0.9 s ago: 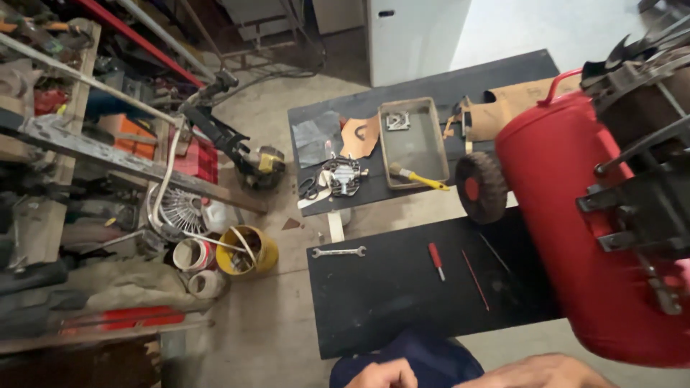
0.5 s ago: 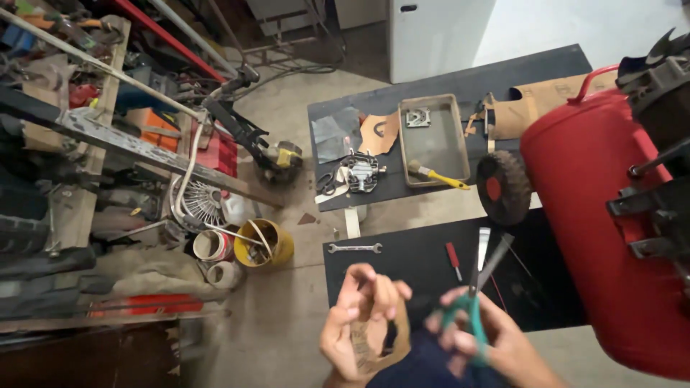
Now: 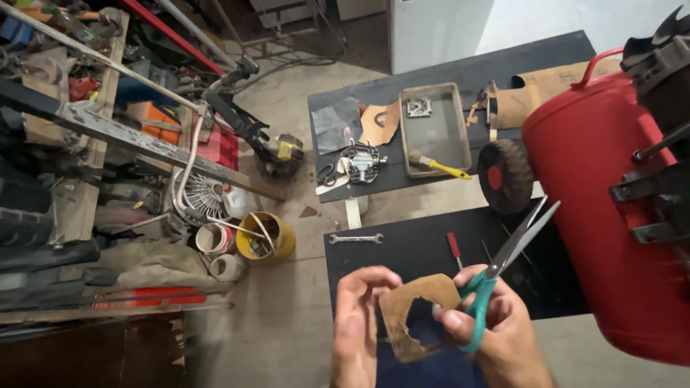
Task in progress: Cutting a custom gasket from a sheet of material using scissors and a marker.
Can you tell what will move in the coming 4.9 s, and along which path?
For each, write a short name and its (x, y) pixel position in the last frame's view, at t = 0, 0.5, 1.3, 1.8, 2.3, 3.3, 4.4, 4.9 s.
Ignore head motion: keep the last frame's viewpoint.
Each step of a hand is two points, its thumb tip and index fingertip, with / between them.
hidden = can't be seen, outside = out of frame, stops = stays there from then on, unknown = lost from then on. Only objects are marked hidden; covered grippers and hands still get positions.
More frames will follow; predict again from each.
brown paper gasket: (420, 316) (423, 330) (414, 329) (415, 319) (392, 297) (393, 294) (388, 290) (387, 290)
green-handled scissors: (494, 272) (489, 278) (483, 283) (508, 292) (482, 291) hidden (473, 275) (473, 275)
red-handled craft knife: (454, 248) (454, 248) (454, 248) (454, 248) (454, 248) (454, 248) (416, 286) (414, 288)
left hand: (353, 319)/(384, 280) (389, 331)/(393, 322) (385, 322)/(388, 316) (383, 308)/(386, 313) (378, 285)/(382, 287) (389, 286)/(386, 281) (396, 302)/(389, 283) (394, 302)/(389, 283)
right hand: (444, 315)/(457, 284) (450, 319)/(454, 287) (438, 325)/(448, 297) (457, 331)/(463, 298) (490, 314)/(502, 304) (455, 265)/(465, 260) (412, 290)/(415, 289) (412, 293)/(413, 291)

